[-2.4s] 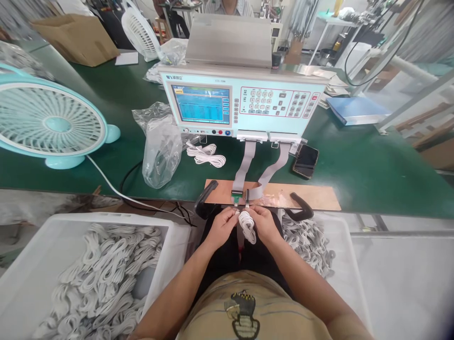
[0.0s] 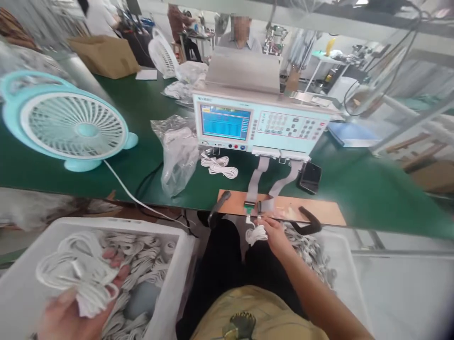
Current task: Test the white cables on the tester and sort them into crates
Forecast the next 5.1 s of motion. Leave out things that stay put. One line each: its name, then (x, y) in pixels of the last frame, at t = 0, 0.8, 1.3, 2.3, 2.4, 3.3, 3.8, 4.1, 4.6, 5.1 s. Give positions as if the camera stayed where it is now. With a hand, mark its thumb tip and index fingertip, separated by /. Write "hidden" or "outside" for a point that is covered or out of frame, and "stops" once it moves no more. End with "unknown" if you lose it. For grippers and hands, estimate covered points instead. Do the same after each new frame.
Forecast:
coiled white cable: (91, 281) (254, 237) (248, 258) (262, 261) (261, 258) (259, 245) (261, 243) (259, 238) stops
coiled white cable: (65, 269) (249, 221) (243, 262) (227, 257) (257, 265) (240, 231) (241, 229) (239, 223) (238, 220) (238, 220)
left hand: (96, 273)/(104, 251) (264, 238)/(258, 220) (245, 260)/(257, 245) (248, 248)/(244, 255) (258, 260)/(261, 252) (257, 233)/(251, 231) (255, 233)/(252, 235) (256, 227)/(253, 225) (254, 222)/(252, 221) (254, 221)/(253, 220)
right hand: (259, 221)/(256, 223) (265, 219)/(262, 226) (299, 261)/(307, 267) (273, 253)/(271, 255) (267, 251)/(267, 255) (264, 226)/(261, 232) (262, 222)/(259, 228) (262, 219)/(258, 226) stops

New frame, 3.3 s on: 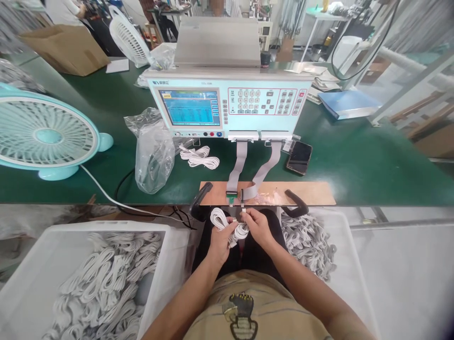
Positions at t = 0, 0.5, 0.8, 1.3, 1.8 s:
coiled white cable: (240, 232) (241, 231) (238, 226) stops
coiled white cable: (220, 221) (221, 219) (218, 214) (217, 211) (216, 210)
left hand: (237, 221)/(233, 220) (235, 222)/(233, 224) (235, 216)/(234, 214) (233, 211)/(232, 210) (233, 210)/(233, 209)

